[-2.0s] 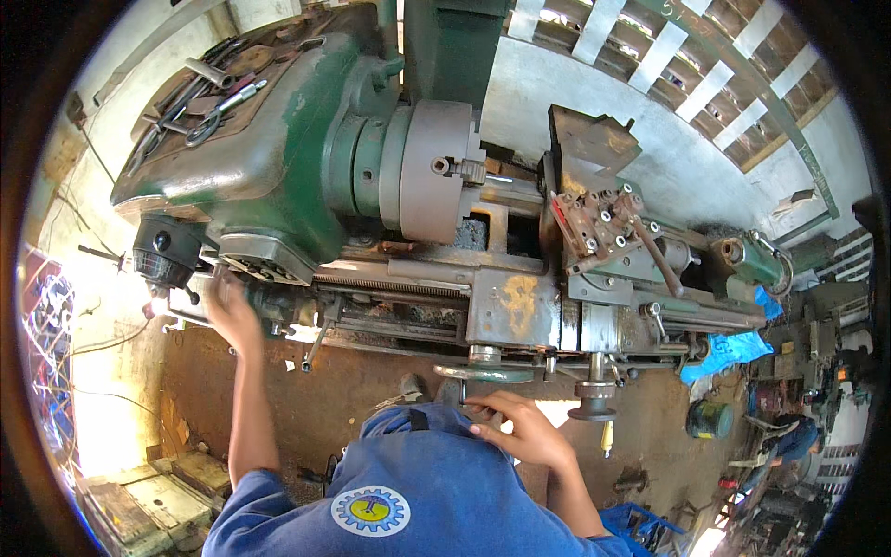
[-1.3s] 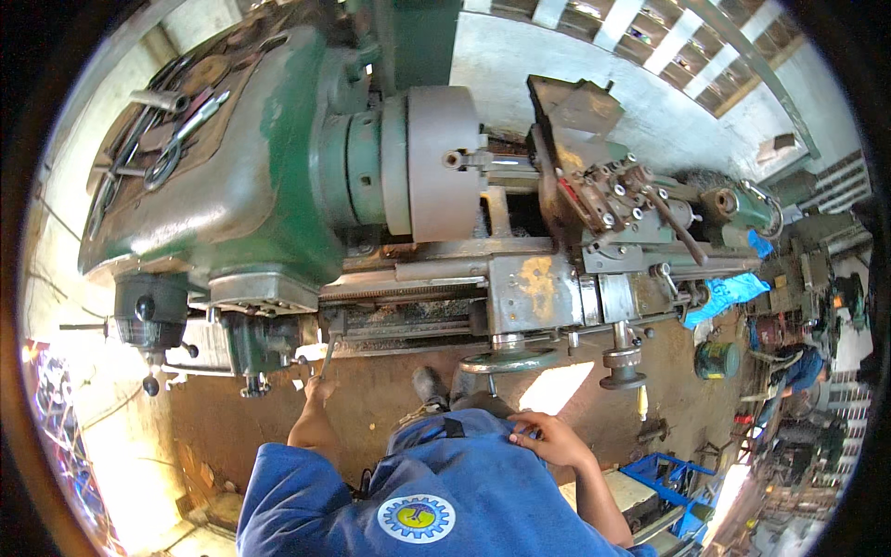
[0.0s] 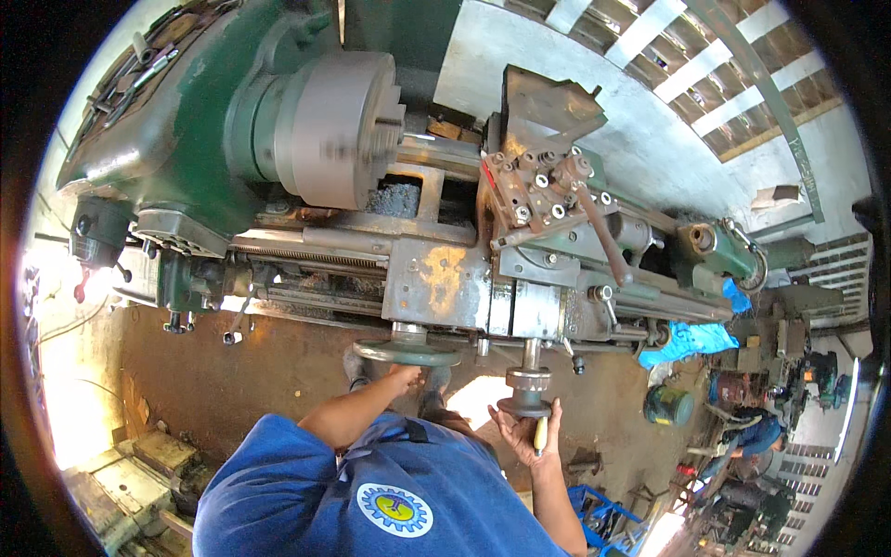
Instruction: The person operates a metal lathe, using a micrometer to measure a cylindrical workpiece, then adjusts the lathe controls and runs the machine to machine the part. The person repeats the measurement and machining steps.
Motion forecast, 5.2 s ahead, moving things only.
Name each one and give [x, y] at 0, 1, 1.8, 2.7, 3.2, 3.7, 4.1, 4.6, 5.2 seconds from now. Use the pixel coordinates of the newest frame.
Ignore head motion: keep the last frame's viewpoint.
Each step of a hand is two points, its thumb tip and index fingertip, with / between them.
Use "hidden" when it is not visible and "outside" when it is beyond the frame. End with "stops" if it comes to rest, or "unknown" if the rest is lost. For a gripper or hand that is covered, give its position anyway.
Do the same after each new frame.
large green carriage handwheel: [406, 354] [406, 349] [408, 352] [401, 349] [415, 304] [433, 274] [427, 286] [427, 286] [438, 252]
small cross-slide handwheel with dial: [526, 405] [525, 399] [522, 403] [518, 409] [521, 423] [521, 426] [521, 418] [524, 405] [521, 414]
left hand: [423, 360]/[421, 366] [440, 364]/[432, 371] [431, 385]/[427, 391] [439, 387]/[439, 392] [374, 389]/[364, 380] [386, 351]/[371, 350] [366, 351]/[359, 352] [369, 354]/[363, 358] [388, 344]/[383, 342]
right hand: [562, 399]/[508, 398] [507, 417]/[527, 392] [527, 414]/[537, 397] [524, 430]/[532, 412] [503, 428]/[495, 410] [511, 445]/[508, 430] [528, 428]/[502, 417] [509, 421]/[558, 404] [492, 437]/[544, 406]

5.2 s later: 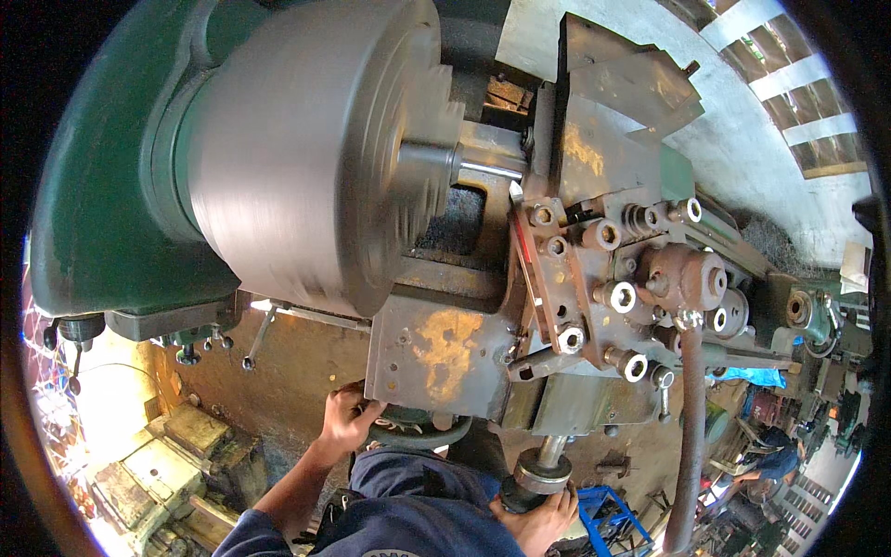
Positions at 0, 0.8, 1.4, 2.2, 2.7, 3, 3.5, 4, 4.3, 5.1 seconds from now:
left hand: [393, 408]/[390, 400] [362, 402]/[364, 399] [373, 407]/[372, 405] [371, 409]/[371, 405] [369, 409]/[372, 402] [369, 407]/[371, 404] [371, 403]/[371, 405] [368, 392]/[369, 391] [383, 405]/[375, 404] [384, 404]/[375, 403]
right hand: [498, 503]/[560, 481] [498, 504]/[545, 480] [514, 517]/[534, 485] [527, 522]/[540, 481] [530, 525]/[537, 479] [531, 524]/[538, 477] [531, 523]/[535, 476] [531, 517]/[535, 477] stops

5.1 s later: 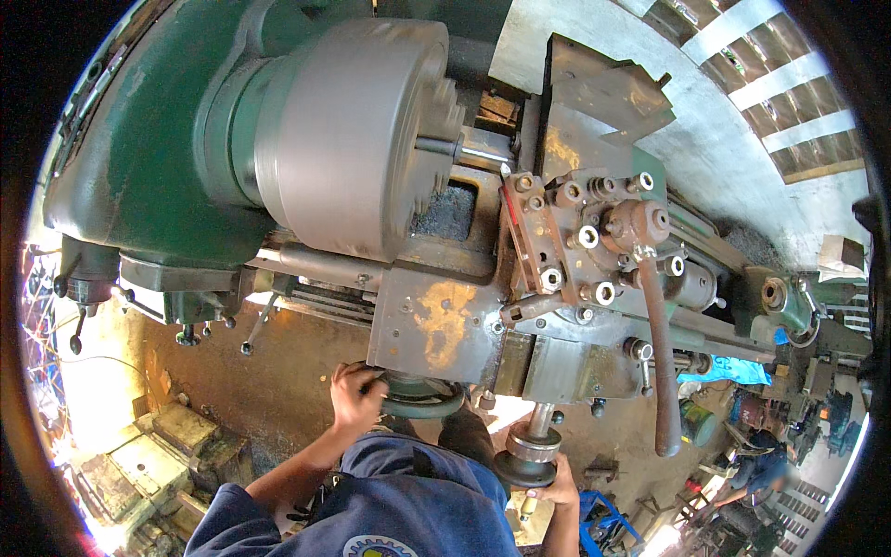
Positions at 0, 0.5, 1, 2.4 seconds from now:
left hand: [381, 384]/[371, 384] [385, 389]/[373, 388] [387, 386]/[372, 391] [538, 461]/[540, 434]
right hand: [526, 494]/[527, 454] [526, 496]/[529, 454] [525, 495]/[526, 453] [488, 496]/[506, 497]

